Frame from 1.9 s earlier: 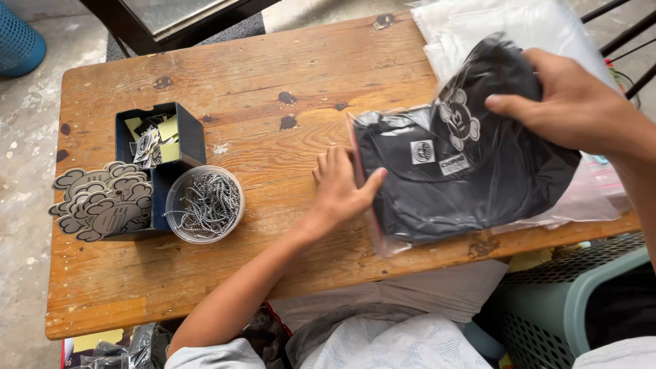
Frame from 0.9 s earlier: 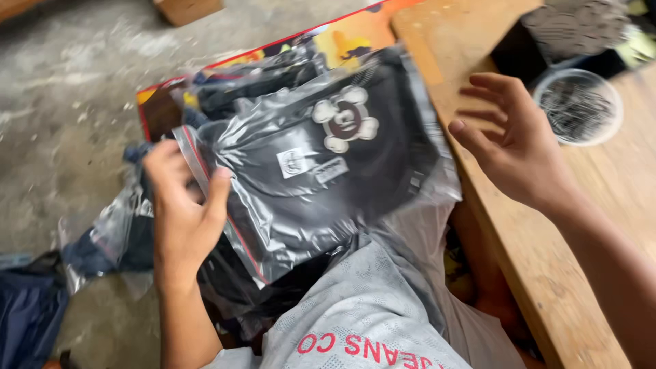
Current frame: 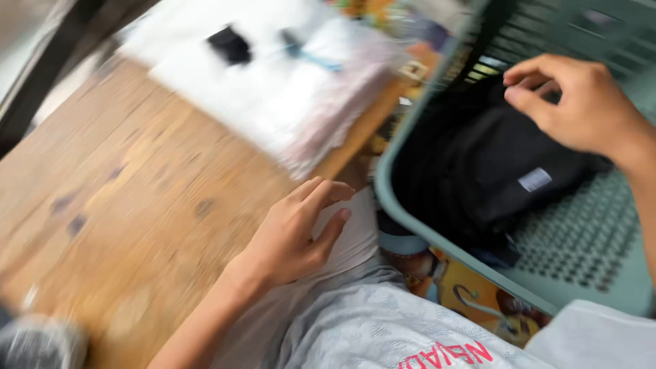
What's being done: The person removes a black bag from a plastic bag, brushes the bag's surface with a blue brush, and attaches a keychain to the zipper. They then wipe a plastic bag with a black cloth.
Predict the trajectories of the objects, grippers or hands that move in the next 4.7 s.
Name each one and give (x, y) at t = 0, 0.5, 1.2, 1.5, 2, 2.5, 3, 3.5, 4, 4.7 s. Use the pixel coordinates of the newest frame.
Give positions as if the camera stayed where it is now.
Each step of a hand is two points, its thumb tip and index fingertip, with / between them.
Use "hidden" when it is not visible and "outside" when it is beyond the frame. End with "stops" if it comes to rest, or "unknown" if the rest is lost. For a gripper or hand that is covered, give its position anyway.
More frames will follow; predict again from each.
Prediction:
black waist bag with mesh pocket: (518, 164) (495, 124) (556, 75) outside (129, 126) (155, 162) (156, 162) (146, 161) (147, 168) (138, 159)
blue brush: (308, 54) (308, 54) (308, 54) (308, 54) (308, 54) (308, 54) (289, 14) (152, 165) (119, 147) (189, 209)
left hand: (346, 212)/(350, 198) (443, 155)/(418, 161) (471, 103)/(454, 101) (392, 88)/(400, 123) (73, 144)/(72, 153) (92, 174)/(91, 187) (93, 171)/(100, 190) (89, 178)/(105, 178) (87, 180)/(105, 183) (83, 181)/(102, 182)
right hand: (513, 94)/(511, 83) (536, 98)/(554, 82) (635, 31)/(643, 21) outside (194, 115)/(195, 102) (218, 42)/(221, 33) (283, 16)/(297, 9) (124, 158)/(108, 156) (103, 151)/(97, 148) (159, 204)/(152, 211)

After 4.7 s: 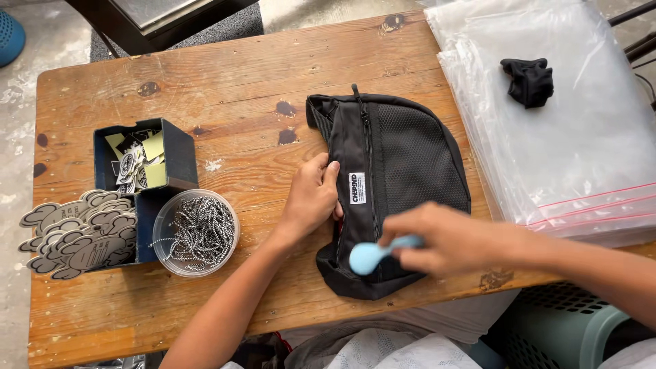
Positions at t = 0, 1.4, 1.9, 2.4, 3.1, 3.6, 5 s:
black waist bag with mesh pocket: (395, 187) (392, 195) (397, 196) (400, 197) (393, 196) (391, 187) (397, 203)
blue brush: (385, 249) (501, 186) (485, 141) (447, 129) (385, 270) (377, 199) (482, 123)
left hand: (334, 164)/(344, 175) (344, 161)/(325, 174) (412, 201)/(410, 164) (376, 176)/(400, 149) (344, 164)/(352, 139) (339, 157)/(353, 137) (392, 207)/(396, 163)
right hand: (399, 254)/(386, 252) (516, 198)/(511, 185) (500, 160)/(485, 145) (456, 141)/(448, 126) (400, 277)/(381, 262) (383, 212)/(378, 198) (490, 140)/(487, 134)

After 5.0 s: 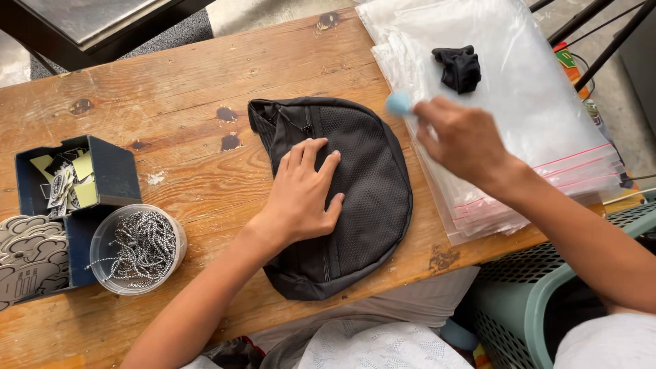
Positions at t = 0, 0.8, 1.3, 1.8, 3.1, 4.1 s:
blue brush: (413, 110) (386, 94) (454, 205) (466, 192) (395, 256) (389, 254)
left hand: (339, 199)/(337, 156) (354, 117)/(362, 111) (360, 122)/(367, 101) (403, 221)/(388, 218) (364, 168)/(349, 183) (348, 161)/(353, 182)
right hand: (422, 125)/(419, 119) (395, 96)/(391, 88) (463, 209)/(453, 208) (475, 203)/(471, 193) (401, 271)/(399, 256) (392, 261)/(390, 254)

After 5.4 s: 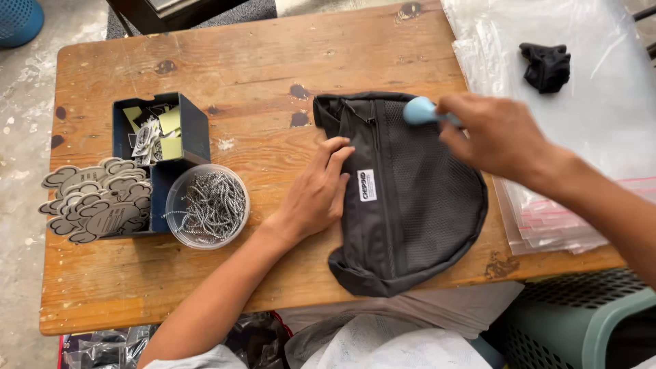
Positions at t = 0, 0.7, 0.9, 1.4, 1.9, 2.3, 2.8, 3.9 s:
black waist bag with mesh pocket: (405, 193) (402, 180) (400, 188) (398, 189) (420, 88) (400, 176) (401, 176) (396, 168)
blue brush: (437, 115) (388, 215) (426, 255) (484, 189) (619, 36) (461, 106) (376, 118) (406, 207)
left hand: (344, 175)/(352, 150) (339, 176)/(341, 155) (341, 177)/(342, 159) (327, 185)/(365, 187) (369, 140)/(368, 131) (352, 154)/(343, 167) (344, 156)/(336, 157) (370, 178)/(364, 137)
right hand: (445, 128)/(440, 116) (404, 229)/(386, 213) (444, 271)/(436, 255) (474, 194)/(476, 172) (550, 55)/(587, 70) (450, 137)/(474, 119) (381, 120)/(378, 109) (423, 214)/(406, 205)

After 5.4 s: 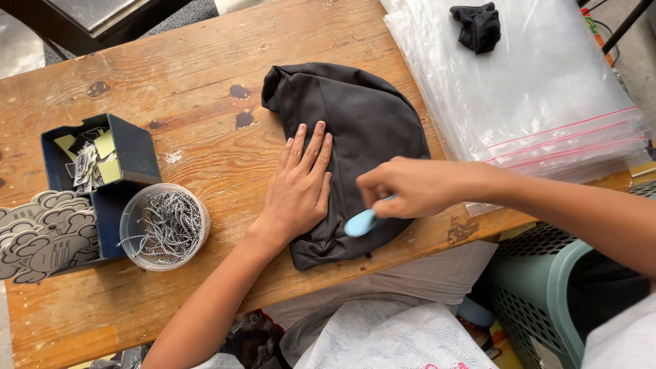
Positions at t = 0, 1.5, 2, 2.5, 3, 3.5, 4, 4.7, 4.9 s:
blue brush: (374, 214) (331, 148) (335, 120) (354, 70) (452, 144) (398, 196) (340, 74) (402, 130) (407, 154)
left hand: (327, 174)/(331, 135) (300, 166)/(301, 132) (301, 181)/(301, 132) (306, 186)/(329, 139) (308, 187)/(332, 140) (310, 186)/(333, 140) (309, 184)/(301, 133) (306, 177)/(319, 157) (301, 172)/(316, 158)
right hand: (380, 208)/(371, 210) (334, 162)/(332, 149) (344, 127)/(337, 116) (363, 70)/(361, 68) (457, 149)/(465, 143) (402, 205)/(395, 191) (346, 85)/(343, 72) (437, 153)/(415, 126) (448, 147)/(423, 145)

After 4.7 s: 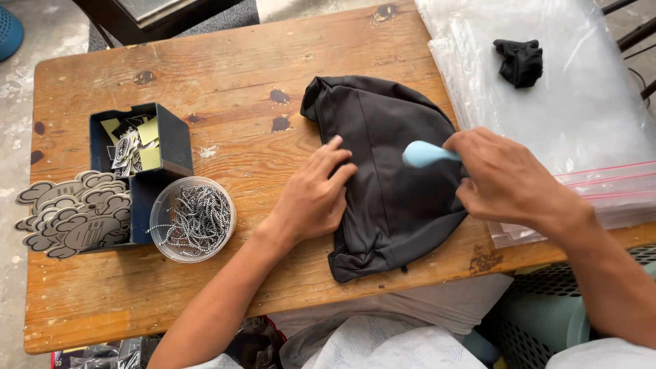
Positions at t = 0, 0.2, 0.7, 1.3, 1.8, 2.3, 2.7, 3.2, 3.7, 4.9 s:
black waist bag with mesh pocket: (387, 176) (380, 175) (375, 157) (405, 106) (383, 174) (382, 165) (384, 168) (377, 161) (371, 160) (377, 191)
blue brush: (438, 155) (437, 178) (466, 162) (566, 120) (477, 130) (487, 124) (469, 139) (422, 213) (421, 208) (474, 100)
left hand: (337, 189)/(354, 171) (333, 183)/(350, 171) (310, 174)/(341, 156) (337, 168)/(334, 179) (335, 172)/(319, 176) (453, 222)/(434, 198) (429, 175)/(416, 184) (384, 145)/(378, 158) (386, 147)/(384, 161) (410, 112)/(419, 111)
right hand: (471, 182)/(451, 152) (480, 177)/(455, 171) (475, 164)/(457, 153) (513, 120)/(549, 134) (450, 155)/(474, 145) (466, 152)/(482, 143) (481, 143)/(474, 152) (427, 213)/(424, 217) (428, 210)/(428, 204) (484, 109)/(485, 104)

